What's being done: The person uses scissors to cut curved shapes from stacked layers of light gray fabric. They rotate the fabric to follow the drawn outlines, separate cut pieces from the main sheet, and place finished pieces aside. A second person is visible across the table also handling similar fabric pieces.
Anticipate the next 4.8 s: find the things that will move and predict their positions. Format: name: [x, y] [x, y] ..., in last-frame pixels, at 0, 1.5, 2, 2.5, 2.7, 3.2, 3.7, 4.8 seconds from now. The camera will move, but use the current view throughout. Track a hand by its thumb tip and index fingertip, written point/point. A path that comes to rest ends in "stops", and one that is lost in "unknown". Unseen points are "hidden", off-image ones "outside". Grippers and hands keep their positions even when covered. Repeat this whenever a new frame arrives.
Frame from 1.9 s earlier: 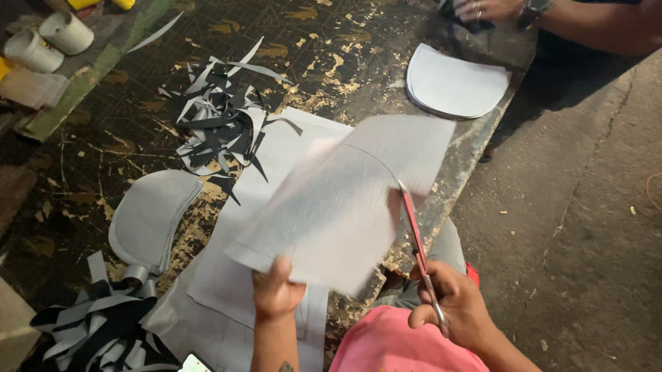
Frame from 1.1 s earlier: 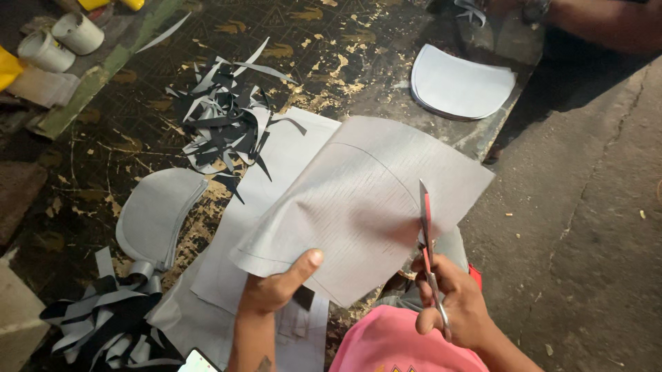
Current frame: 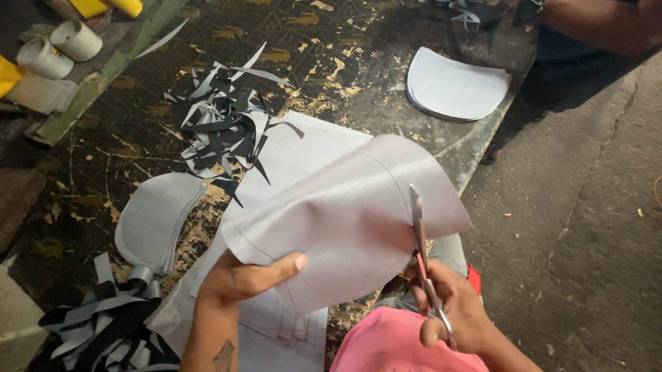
red-handled metal scissors: [422, 258] [418, 261] [430, 257] [423, 254] [419, 252] [417, 264] [414, 274] [401, 274]
light gray curved fabric piece: [331, 222] [324, 218] [348, 220] [335, 226] [329, 227] [323, 217] [325, 238] [303, 222]
left hand: [295, 260]/[297, 219] [282, 228]/[278, 183] [321, 248]/[308, 201] [311, 252]/[307, 218] [306, 251]/[302, 214] [272, 255]/[275, 213] [287, 242]/[287, 202] [269, 245]/[271, 185]
right hand: [421, 334]/[408, 279] [414, 335]/[417, 286] [430, 336]/[416, 272] [423, 330]/[414, 280] [414, 328]/[412, 281] [414, 336]/[416, 288] [419, 360]/[407, 283] [416, 350]/[400, 292]

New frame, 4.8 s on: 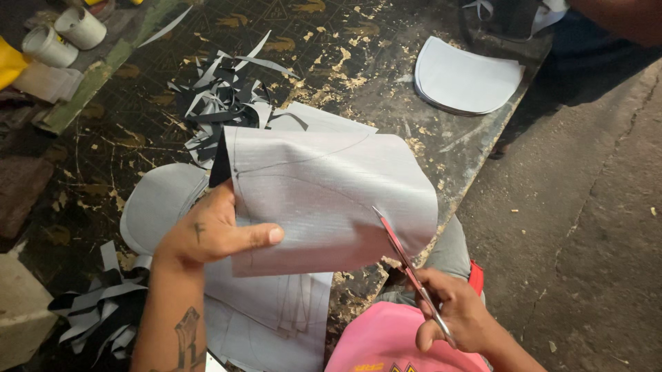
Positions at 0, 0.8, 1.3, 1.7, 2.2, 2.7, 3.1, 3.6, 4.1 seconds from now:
light gray curved fabric piece: [310, 212] [304, 209] [346, 220] [341, 218] [334, 225] [354, 244] [352, 252] [349, 263] [353, 282]
left hand: [276, 234]/[279, 174] [269, 230]/[280, 154] [316, 229]/[331, 154] [312, 229]/[329, 153] [306, 236]/[326, 155] [330, 257]/[347, 173] [327, 262]/[347, 176] [324, 268]/[348, 185] [331, 285]/[372, 223]
right hand: [421, 342]/[407, 284] [415, 347]/[413, 296] [430, 353]/[407, 284] [424, 345]/[407, 288] [412, 345]/[410, 297] [437, 358]/[407, 300] [430, 358]/[404, 300] [420, 353]/[402, 303] [422, 359]/[400, 301]

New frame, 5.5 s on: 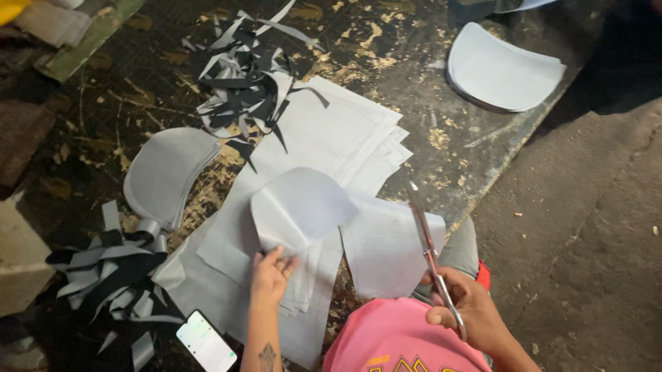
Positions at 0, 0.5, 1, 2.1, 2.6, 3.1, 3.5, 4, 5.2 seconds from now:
red-handled metal scissors: [431, 260] [416, 264] [417, 266] [415, 261] [437, 261] [439, 268] [437, 263] [436, 258] [433, 245]
light gray curved fabric piece: [302, 209] [304, 214] [320, 172] [329, 198] [339, 201] [348, 198] [349, 214] [352, 217] [362, 229]
left hand: [278, 245]/[272, 239] [286, 236]/[293, 229] [371, 226]/[380, 225] [374, 224]/[379, 233] [314, 236]/[313, 217] [335, 260]/[341, 242] [339, 259]/[342, 238] [340, 267]/[341, 235] [339, 269]/[339, 239]
right hand: [428, 318]/[425, 283] [417, 320]/[416, 290] [418, 339]/[410, 284] [407, 322]/[412, 285] [433, 327]/[435, 284] [448, 347]/[430, 283] [442, 335]/[429, 281] [427, 330]/[430, 284] [438, 330]/[431, 283]

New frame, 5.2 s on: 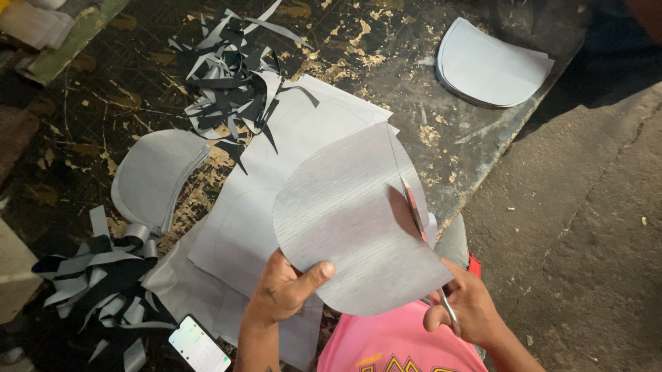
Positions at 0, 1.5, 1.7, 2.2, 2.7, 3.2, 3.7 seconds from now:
red-handled metal scissors: [423, 238] [430, 223] [430, 219] [437, 213] [431, 213] [429, 213] [449, 256]
light gray curved fabric piece: [352, 225] [372, 241] [374, 243] [392, 258] [398, 271] [395, 269] [290, 230]
left hand: [330, 266]/[329, 236] [354, 289]/[349, 248] [358, 290]/[352, 248] [376, 315]/[375, 295] [374, 313]/[366, 298] [370, 307]/[366, 292] [263, 249]/[251, 236]
right hand: [430, 322]/[423, 276] [433, 311]/[424, 274] [422, 308]/[423, 277] [429, 278]/[425, 253] [424, 273]/[422, 250] [426, 277]/[424, 251] [429, 281]/[438, 272]

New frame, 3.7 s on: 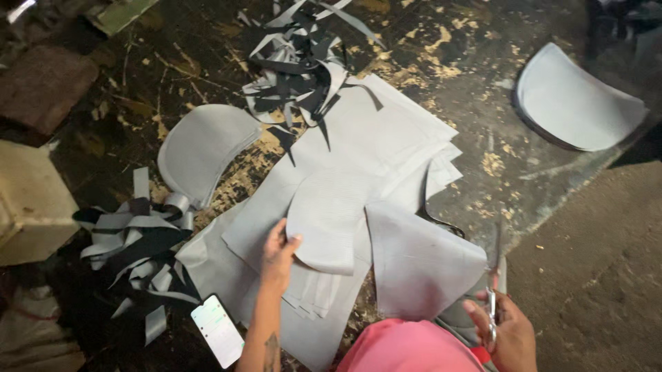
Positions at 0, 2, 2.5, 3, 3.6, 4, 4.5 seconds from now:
red-handled metal scissors: [493, 284] hidden hidden [461, 258] [454, 283] [516, 315] [516, 312]
light gray curved fabric piece: [327, 220] [197, 138] [191, 140] [213, 140] stops
light gray fabric sheet with drawn outline: [419, 263] [419, 263] [419, 263] [419, 263] [419, 263] [419, 263] [504, 264]
left hand: [300, 236]/[288, 218] [194, 175]/[149, 160] [180, 172]/[152, 160] [172, 175]/[173, 182] [222, 174]/[211, 164] [418, 276]/[395, 231] [416, 258]/[403, 217]

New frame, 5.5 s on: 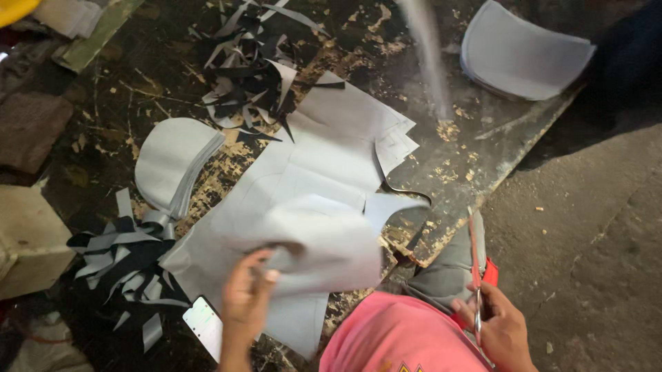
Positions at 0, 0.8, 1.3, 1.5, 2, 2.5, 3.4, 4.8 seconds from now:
red-handled metal scissors: [476, 277] [462, 260] [438, 268] [428, 259] [422, 260] [426, 249] [426, 246] [431, 252]
light gray fabric sheet with drawn outline: [316, 246] [302, 228] [330, 159] [313, 113] [328, 154] [345, 159] [343, 165] [385, 165]
left hand: [273, 269]/[268, 257] [304, 266]/[312, 254] [330, 186]/[342, 183] [348, 180]/[345, 165] [374, 189]/[378, 177] [385, 202]/[389, 184] [389, 205]/[399, 187] [406, 235]/[408, 230]
right hand: [457, 306]/[469, 288] [445, 294]/[458, 276] [430, 311]/[434, 282] [426, 332]/[416, 276] [425, 341]/[410, 277] [428, 330]/[412, 266] [416, 326]/[413, 268] [428, 329]/[412, 258]

